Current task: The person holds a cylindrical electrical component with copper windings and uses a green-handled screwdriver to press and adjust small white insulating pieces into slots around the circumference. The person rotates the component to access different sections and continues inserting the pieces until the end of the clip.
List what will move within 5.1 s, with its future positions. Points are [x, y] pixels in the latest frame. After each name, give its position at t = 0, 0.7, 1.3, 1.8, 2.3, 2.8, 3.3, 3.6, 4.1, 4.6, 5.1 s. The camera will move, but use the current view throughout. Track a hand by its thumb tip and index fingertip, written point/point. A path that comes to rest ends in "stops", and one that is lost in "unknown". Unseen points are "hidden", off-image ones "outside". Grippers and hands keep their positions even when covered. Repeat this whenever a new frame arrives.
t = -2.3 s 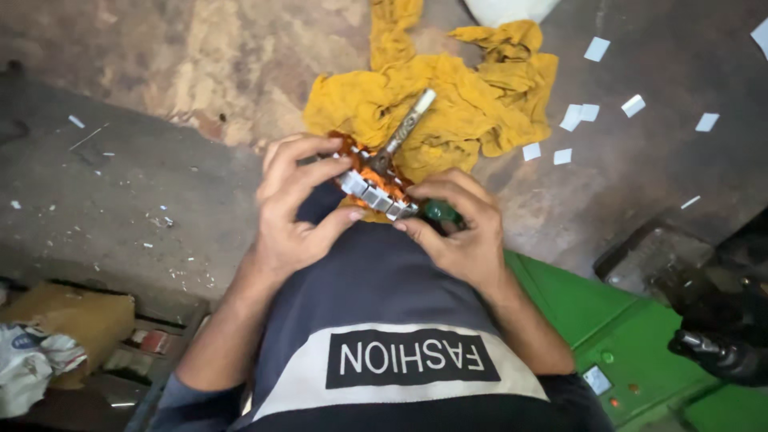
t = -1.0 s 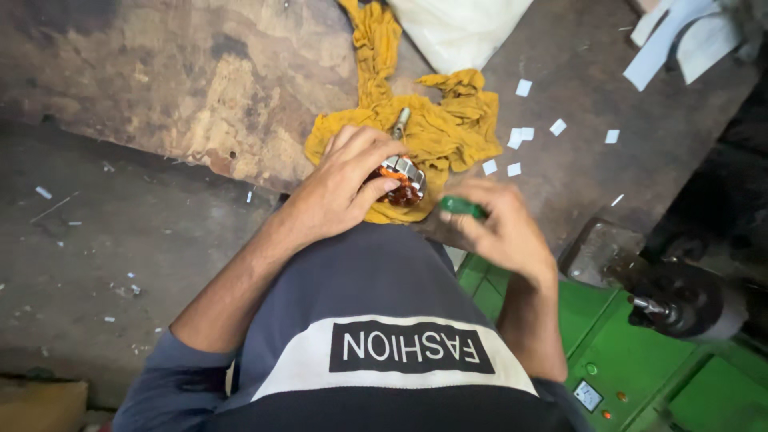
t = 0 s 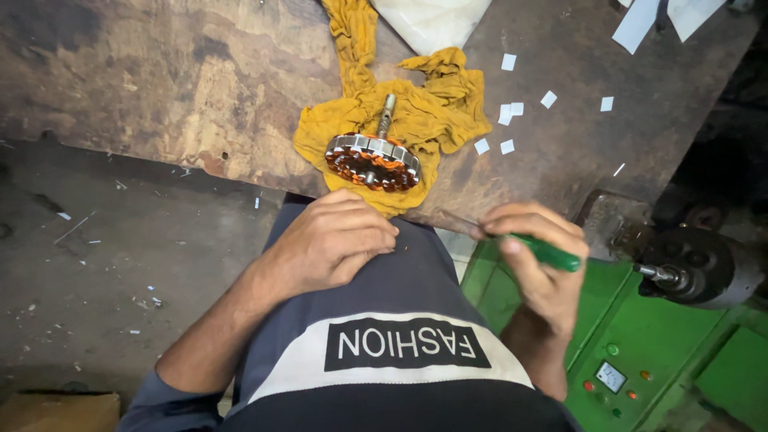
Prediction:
copper-wound stator with shaft: [373, 160] [413, 154] [417, 156] [417, 153] [415, 145] [419, 151] [420, 161] stops
green-handled screwdriver: [518, 242] [463, 239] [457, 234] [461, 226] [463, 201] [459, 206] [440, 208] [470, 235] [468, 227] [456, 237] [454, 237]
left hand: [380, 250]/[386, 245] [423, 173]/[425, 140] [426, 171]/[428, 143] [426, 168]/[428, 142] [418, 159]/[426, 133] [421, 162]/[425, 125] [418, 173]/[430, 122] [430, 172]/[426, 131] [429, 172]/[424, 140] [432, 174]/[424, 140] [443, 172]/[424, 144]
right hand: [505, 237]/[493, 228] [450, 228]/[458, 221] [444, 222]/[449, 214] [451, 221]/[450, 217] [444, 199]/[440, 193] [440, 189]/[446, 190] [431, 184]/[433, 186] [462, 223]/[460, 227] [457, 221]/[455, 221] [446, 234]/[443, 231] [444, 230]/[438, 226]

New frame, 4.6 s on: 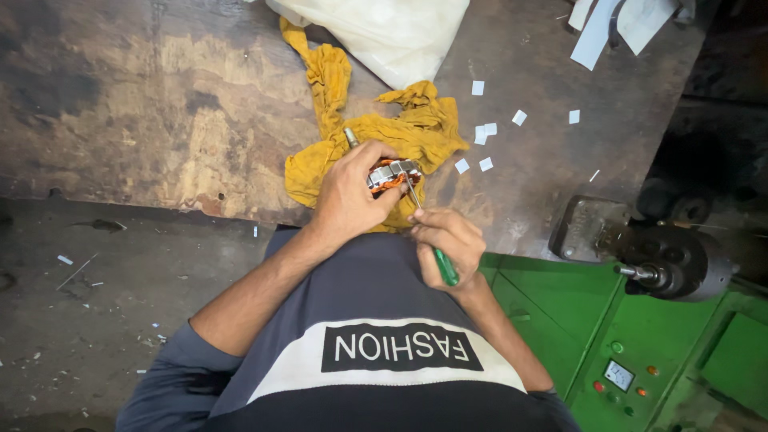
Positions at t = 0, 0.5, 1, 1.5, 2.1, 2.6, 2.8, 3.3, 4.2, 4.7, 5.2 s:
copper-wound stator with shaft: [389, 175] [388, 175] [384, 174] [385, 175] [385, 175] [386, 177] [386, 179] [389, 200] [305, 201] [307, 204] [320, 206]
green-handled screwdriver: [432, 239] [430, 239] [428, 241] [429, 241] [428, 242] [480, 238] [523, 166] [441, 172] [385, 201] [369, 204] [357, 207]
left hand: [404, 186]/[393, 157] [413, 183]/[394, 161] [412, 183]/[392, 162] [414, 184]/[389, 162] [412, 182]/[392, 165] [409, 185]/[388, 168] [401, 193]/[387, 154] [390, 214]/[388, 187] [322, 205]/[292, 178] [301, 201]/[294, 182] [327, 209]/[316, 188]
right hand: [423, 238]/[420, 234] [421, 234]/[415, 230] [420, 235]/[415, 232] [420, 234]/[413, 232] [416, 230]/[414, 230] [454, 217]/[450, 217] [513, 179]/[513, 153] [412, 198]/[409, 187] [396, 189]/[369, 192] [390, 215]/[372, 186] [360, 208]/[359, 209]

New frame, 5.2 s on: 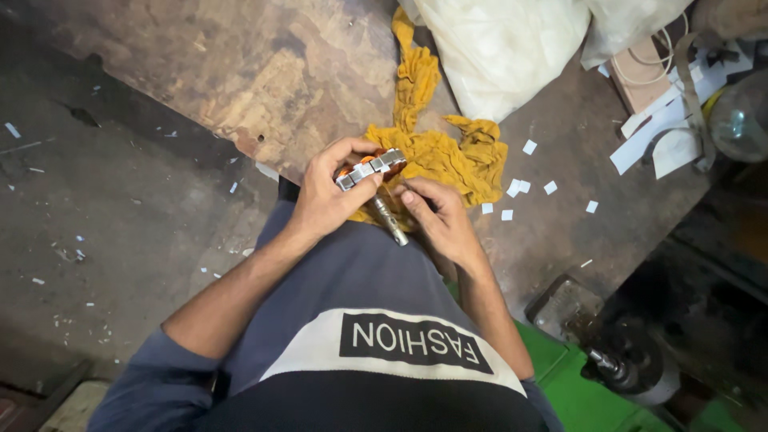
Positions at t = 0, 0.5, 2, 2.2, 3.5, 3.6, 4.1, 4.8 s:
creased white insulating piece: hidden hidden hidden hidden [472, 189] [476, 167] [468, 168] [468, 168]
left hand: [376, 178]/[375, 155] [379, 178]/[377, 155] [382, 184]/[376, 158] [382, 183]/[377, 160] [364, 179]/[362, 153] [366, 180]/[365, 152] [366, 196]/[374, 148] [367, 196]/[369, 146]
right hand: [403, 195]/[398, 195] [399, 189]/[392, 202] [398, 186]/[398, 205] [394, 187]/[398, 203] [465, 198]/[464, 217] [477, 195]/[485, 212] [391, 192]/[382, 179] [423, 132]/[425, 139]

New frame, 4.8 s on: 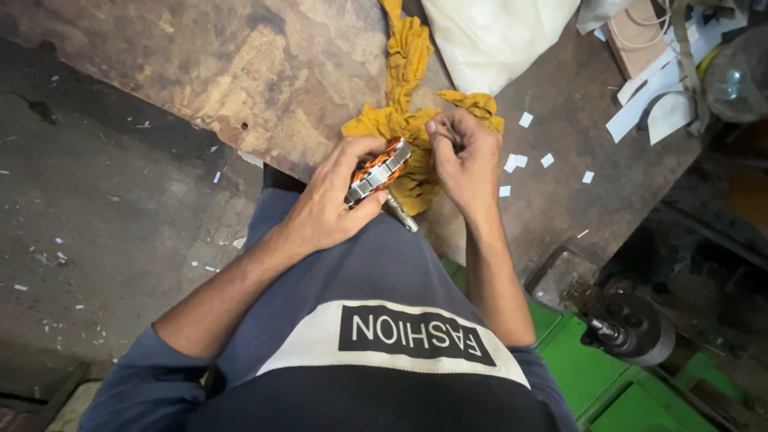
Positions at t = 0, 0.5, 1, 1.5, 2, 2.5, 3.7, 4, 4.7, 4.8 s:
copper-wound stator with shaft: [378, 173] [381, 170] [381, 172] [385, 175] [402, 206] [415, 212] [413, 201] [411, 200] [419, 204] [423, 204]
green-handled screwdriver: hidden [454, 216] [443, 209] [437, 211] hidden hidden hidden hidden [447, 245] [451, 252]
flat white insulating square: [505, 191] [505, 191] [505, 191] [505, 191] [505, 191] [494, 211] hidden hidden hidden hidden
left hand: [379, 192]/[380, 140] [379, 192]/[382, 149] [376, 190]/[387, 156] [381, 192]/[388, 152] [402, 251]/[427, 172] [417, 230]/[423, 199] [402, 215]/[435, 190] [405, 213]/[433, 188] [411, 218]/[432, 193] [412, 218]/[435, 188]
right hand: [432, 121]/[434, 128] [426, 201]/[423, 200] [415, 196]/[409, 193] [417, 201]/[410, 190] [425, 178]/[417, 162] [516, 227]/[527, 215] [423, 217]/[424, 210] [421, 215]/[422, 209] [426, 223]/[433, 218] [432, 224]/[445, 218]

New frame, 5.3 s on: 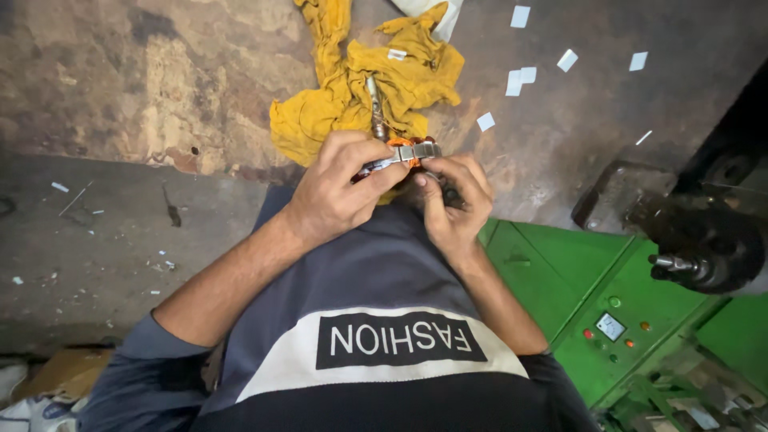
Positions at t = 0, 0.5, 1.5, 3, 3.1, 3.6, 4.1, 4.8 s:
copper-wound stator with shaft: [398, 156] [406, 156] [407, 156] [390, 144] [389, 145] [390, 142] [387, 150] [427, 290]
green-handled screwdriver: hidden hidden [476, 171] hidden hidden hidden [502, 129] [660, 171]
flat white insulating square: hidden hidden [429, 190] hidden [418, 175] hidden hidden hidden
left hand: [385, 180]/[405, 164] [390, 180]/[410, 168] [411, 171]/[407, 171] [396, 162]/[390, 168] [397, 160]/[387, 167] [389, 162]/[383, 165] [395, 172]/[377, 134] [414, 313]/[409, 292]
right hand: [421, 173]/[430, 163] [432, 179]/[431, 163] [424, 179]/[442, 173] [410, 156]/[413, 149] [401, 153]/[410, 139] [402, 150]/[419, 142] [462, 128]/[496, 92] [447, 259]/[472, 224]

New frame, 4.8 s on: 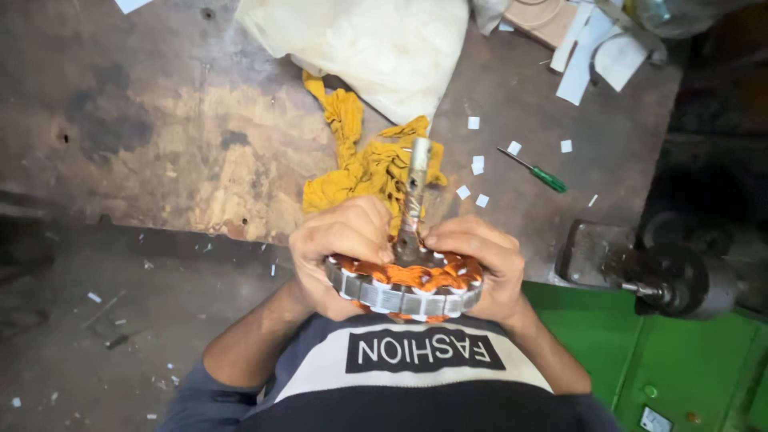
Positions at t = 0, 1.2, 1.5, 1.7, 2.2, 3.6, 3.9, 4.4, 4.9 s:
copper-wound stator with shaft: [403, 283] [406, 290] [410, 284] [426, 269] [426, 292] [423, 304] [427, 302] [426, 294] [409, 294]
left hand: [389, 282]/[380, 257] [369, 277]/[368, 256] [400, 275]/[399, 211] [410, 288]/[371, 182] [428, 320]/[422, 268] [392, 335]/[402, 275] [393, 320]/[408, 265] [374, 310]/[395, 255] [353, 293]/[384, 250]
right hand: [424, 278]/[433, 242] [414, 295]/[440, 247] [430, 295]/[454, 268] [439, 291]/[466, 265] [439, 312]/[464, 279] [438, 326]/[462, 292] [435, 327]/[459, 300] [437, 328]/[497, 286] [415, 320]/[439, 293]

